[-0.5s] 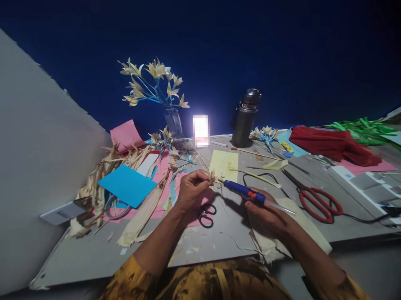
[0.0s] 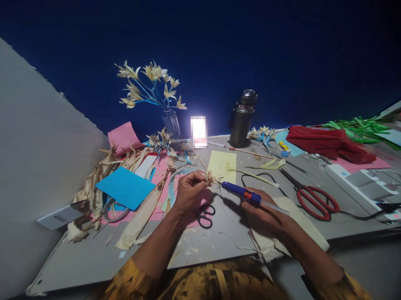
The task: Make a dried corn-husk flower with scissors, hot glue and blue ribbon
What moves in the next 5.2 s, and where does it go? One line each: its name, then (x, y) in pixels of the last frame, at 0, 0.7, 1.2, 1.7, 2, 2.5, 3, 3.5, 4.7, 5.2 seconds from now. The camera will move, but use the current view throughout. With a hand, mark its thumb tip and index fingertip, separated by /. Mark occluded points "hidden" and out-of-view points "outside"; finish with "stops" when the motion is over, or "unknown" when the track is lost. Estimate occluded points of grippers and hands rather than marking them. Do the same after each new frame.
blue hot glue gun: hidden (229, 197) (224, 198) (223, 208) stops
small corn-husk flower: (210, 178) (201, 180) (205, 185) (210, 188) (218, 185) stops
left hand: (211, 182)/(204, 183) (205, 189)/(205, 183) (208, 194)/(209, 189) (215, 196)/(215, 196) (221, 191)/(218, 192) (221, 190)/(219, 193) (223, 194)/(220, 195) (223, 195)/(219, 195) (222, 198)/(219, 194) (219, 190)/(214, 192)

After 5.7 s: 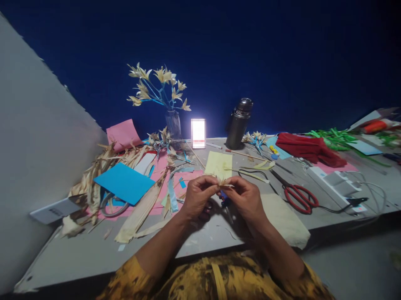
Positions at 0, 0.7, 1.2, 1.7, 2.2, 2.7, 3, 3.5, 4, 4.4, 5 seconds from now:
small corn-husk flower: (221, 183) (222, 185) (220, 185) (219, 185) (221, 186) (220, 185) (219, 188) (223, 187) (225, 194) (221, 190) (215, 181)
left hand: (221, 186)/(215, 186) (223, 189)/(217, 190) (221, 188)/(216, 190) (220, 187)/(217, 189) (218, 185)/(216, 189) (220, 187)/(215, 191) (222, 190)/(215, 192) (221, 187)/(221, 188) (221, 192)/(222, 193) (222, 191)/(217, 191) (222, 188)/(216, 186)

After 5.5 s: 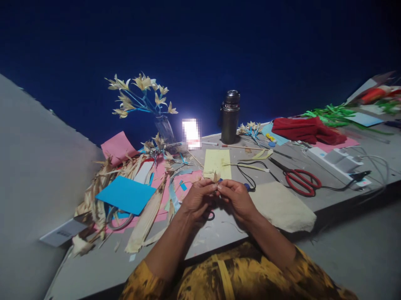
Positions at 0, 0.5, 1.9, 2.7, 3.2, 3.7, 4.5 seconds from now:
small corn-husk flower: (216, 179) (214, 178) (213, 178) (213, 176) (212, 177) (206, 178) (221, 225)
left hand: (220, 187)/(218, 186) (220, 185)/(216, 187) (212, 182)/(211, 182) (216, 177)/(213, 181) (212, 178)/(214, 182) (215, 178)/(211, 181) (230, 235)/(232, 234)
right hand: (216, 186)/(218, 192) (217, 190)/(217, 192) (213, 180)/(214, 182) (215, 178)/(216, 180) (215, 180)/(214, 179) (219, 177)/(216, 179) (218, 213)/(212, 219)

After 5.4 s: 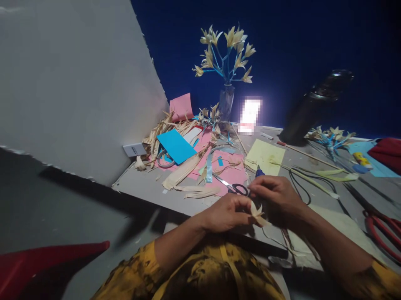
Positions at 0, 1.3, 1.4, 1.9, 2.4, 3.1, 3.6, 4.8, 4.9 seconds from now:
small corn-husk flower: (258, 214) (59, 185) (74, 180) (175, 168) (201, 164) (190, 155) (193, 155) (185, 167) (183, 168)
small black-handled scissors: (233, 187) (233, 187) (233, 187) (223, 181) (228, 184) (240, 193) (237, 194) (232, 195) (234, 195)
left hand: (264, 229)/(259, 227) (80, 169)/(103, 177) (78, 191)/(84, 196) (181, 170)/(183, 171) (206, 168)/(206, 166) (194, 157)/(195, 156) (199, 161)/(200, 159) (189, 172)/(190, 170) (188, 172)/(189, 171)
right hand: (251, 188)/(252, 194) (227, 171)/(228, 176) (223, 167)/(225, 170) (229, 185)/(231, 187) (236, 193)/(237, 192) (250, 203)/(249, 204) (248, 205)/(247, 201) (239, 206)/(240, 204) (242, 207)/(244, 202)

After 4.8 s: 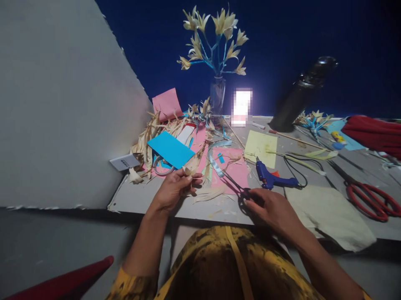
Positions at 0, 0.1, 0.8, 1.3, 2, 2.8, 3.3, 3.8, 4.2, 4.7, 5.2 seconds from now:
small corn-husk flower: (190, 173) (188, 174) (176, 177) (177, 174) (178, 171) (202, 170) (194, 170) (194, 167) (194, 166) (191, 164) (166, 160)
small black-handled scissors: (239, 191) (241, 190) (245, 188) (255, 190) stops
light blue ribbon strip: (216, 165) (216, 165) (216, 165) (207, 160) (201, 155) (209, 152) (204, 155) (205, 157) (208, 156) (205, 157) (212, 164)
left hand: (195, 177)/(195, 175) (194, 178)/(193, 176) (182, 179)/(181, 178) (185, 178)/(184, 177) (185, 175)/(186, 172) (209, 174)/(204, 172) (200, 172)/(197, 170) (201, 171)/(198, 171) (202, 170)/(200, 169) (199, 168)/(196, 169) (174, 163)/(171, 163)
right hand: (248, 200)/(248, 197) (250, 200)/(250, 194) (257, 192)/(254, 192) (208, 179)/(207, 178) (203, 169)/(200, 172) (211, 164)/(215, 164) (206, 172)/(209, 173) (202, 180)/(208, 185) (207, 177)/(210, 182) (204, 177)/(208, 183) (233, 155)/(230, 150)

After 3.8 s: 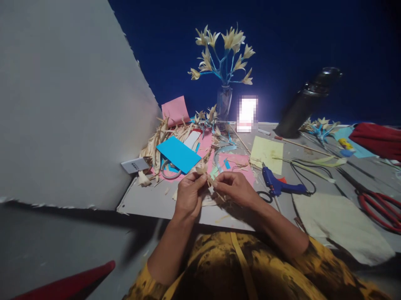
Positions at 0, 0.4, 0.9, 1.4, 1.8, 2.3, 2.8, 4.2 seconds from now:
small corn-husk flower: (202, 172) (203, 171) (200, 168) (176, 164) (188, 178) (212, 186) (210, 185) (217, 180)
small black-handled scissors: (263, 196) (263, 196) (263, 196) (263, 196) (263, 196) (263, 196) (250, 194) (243, 189)
light blue ribbon strip: (217, 162) (219, 161) (216, 161) (223, 169) stops
narrow corn-husk strip: (211, 201) (211, 201) (211, 201) (211, 201) (213, 195) (227, 188) (219, 175) (219, 175)
left hand: (210, 176)/(207, 175) (211, 174)/(208, 173) (207, 172)/(204, 173) (183, 167)/(180, 167) (195, 183)/(191, 182) (218, 192)/(215, 192) (217, 191)/(209, 193) (223, 186)/(218, 184)
right hand: (211, 184)/(216, 189) (216, 181)/(217, 187) (212, 181)/(216, 188) (240, 160)/(237, 156) (232, 195)/(231, 195) (236, 182)/(241, 189) (258, 199)/(259, 197) (243, 196)/(245, 199)

